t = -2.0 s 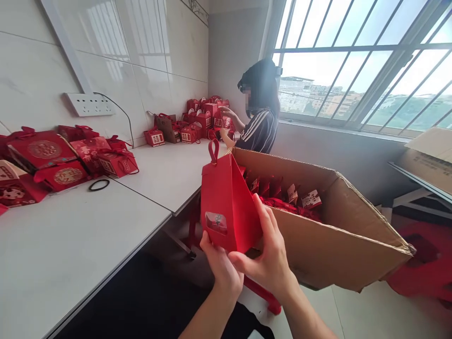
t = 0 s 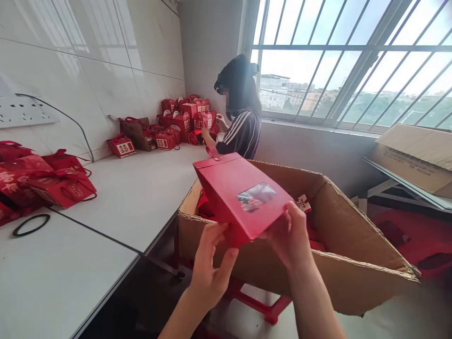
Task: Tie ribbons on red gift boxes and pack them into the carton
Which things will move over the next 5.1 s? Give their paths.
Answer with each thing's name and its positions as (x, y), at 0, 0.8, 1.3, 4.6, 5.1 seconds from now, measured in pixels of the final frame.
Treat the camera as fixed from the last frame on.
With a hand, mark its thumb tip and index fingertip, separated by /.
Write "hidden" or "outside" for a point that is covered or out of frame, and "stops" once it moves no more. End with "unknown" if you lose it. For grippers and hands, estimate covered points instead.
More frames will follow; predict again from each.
red gift box with clear window: (242, 196) (247, 189) (261, 178) hidden hidden
left hand: (230, 246)/(226, 225) (231, 232)/(235, 231) (229, 231)/(236, 231) (36, 273)/(40, 278) outside
right hand: (285, 198)/(262, 191) (241, 177)/(246, 181) (280, 181)/(267, 182) outside outside

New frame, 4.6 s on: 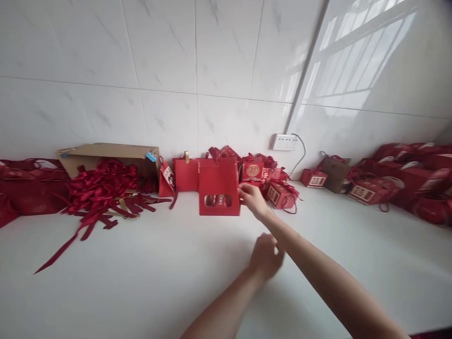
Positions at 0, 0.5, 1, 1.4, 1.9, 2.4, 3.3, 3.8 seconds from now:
red gift box with clear window: (219, 187) (259, 216) (268, 219) (271, 235) (270, 242) stops
left hand: (276, 240)/(277, 246) (253, 210)/(246, 206) (266, 225)/(264, 209) (264, 219)/(263, 215) (266, 216)/(272, 208) (267, 216)/(270, 208) (265, 217)/(265, 216) (266, 217)/(270, 213)
right hand: (236, 187)/(234, 193) (267, 236)/(263, 237) (265, 219)/(270, 202) (277, 212)/(274, 209) (274, 220)/(271, 217) (276, 218)/(276, 216) (273, 216)/(272, 221) (273, 215)/(271, 221)

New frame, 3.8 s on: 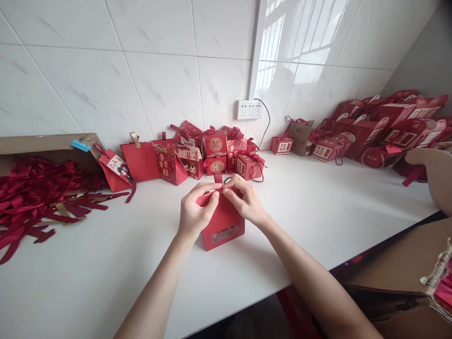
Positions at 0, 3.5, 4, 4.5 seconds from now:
red gift box with clear window: (222, 221) (294, 247) (294, 249) (313, 259)
right hand: (225, 189)/(223, 196) (312, 196)/(318, 171) (321, 200)/(311, 178) (375, 263)/(342, 227)

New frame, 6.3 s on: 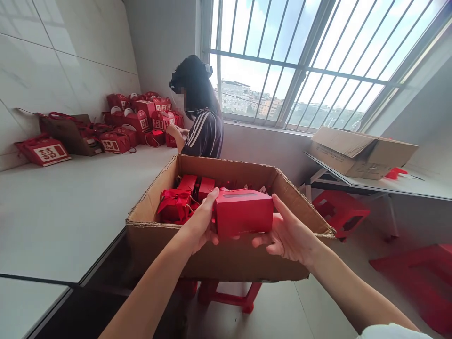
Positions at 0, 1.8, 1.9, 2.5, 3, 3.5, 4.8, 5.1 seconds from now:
red gift box with clear window: (244, 213) (246, 201) (246, 201) hidden hidden hidden hidden hidden
left hand: (219, 189)/(231, 198) (159, 261)/(162, 240) (138, 264)/(144, 244) unknown
right hand: (270, 194)/(241, 210) (210, 183)/(218, 187) (210, 183)/(218, 187) unknown

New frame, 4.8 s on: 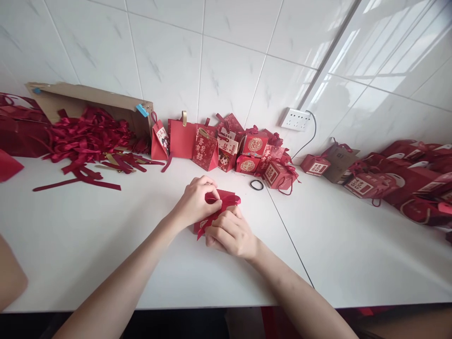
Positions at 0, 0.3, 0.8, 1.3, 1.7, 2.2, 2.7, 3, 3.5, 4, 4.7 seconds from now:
red gift box with ribbon bow and gold emblem: (218, 213) (224, 212) (228, 211) (222, 214) (221, 213) (223, 214) (222, 213) (224, 210) (219, 219) stops
left hand: (218, 201)/(217, 205) (219, 199)/(217, 204) (221, 196)/(220, 201) (217, 191)/(215, 187) (217, 191)/(208, 199) (213, 197)/(204, 202) (212, 195)/(200, 202) (218, 194)/(220, 190) (224, 204)/(221, 209) (224, 201)/(221, 206) (224, 200)/(221, 205)
right hand: (210, 226)/(208, 236) (210, 228)/(211, 238) (230, 223)/(236, 218) (240, 203)/(244, 192) (235, 192)/(242, 202) (235, 194)/(237, 203) (207, 230)/(208, 211) (213, 222)/(210, 223) (219, 245)/(217, 230) (232, 216)/(231, 221) (236, 231)/(238, 239)

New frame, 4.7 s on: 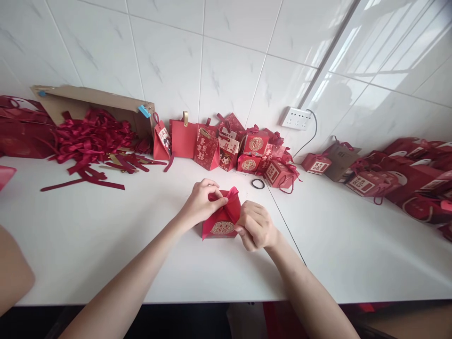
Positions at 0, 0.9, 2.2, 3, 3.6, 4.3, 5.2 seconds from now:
red gift box with ribbon bow and gold emblem: (220, 216) (222, 216) (227, 213) (230, 230) (233, 230) (230, 231) (231, 235)
left hand: (226, 198)/(223, 203) (216, 182)/(205, 190) (218, 191)/(208, 200) (235, 216)/(232, 219) (235, 219)/(233, 220) (227, 201)/(211, 214) (212, 212)/(206, 221)
right hand: (237, 227)/(240, 236) (243, 183)/(246, 197) (253, 183)/(256, 194) (226, 241)/(218, 242) (224, 274)/(224, 253) (244, 206)/(256, 222) (269, 215)/(267, 225)

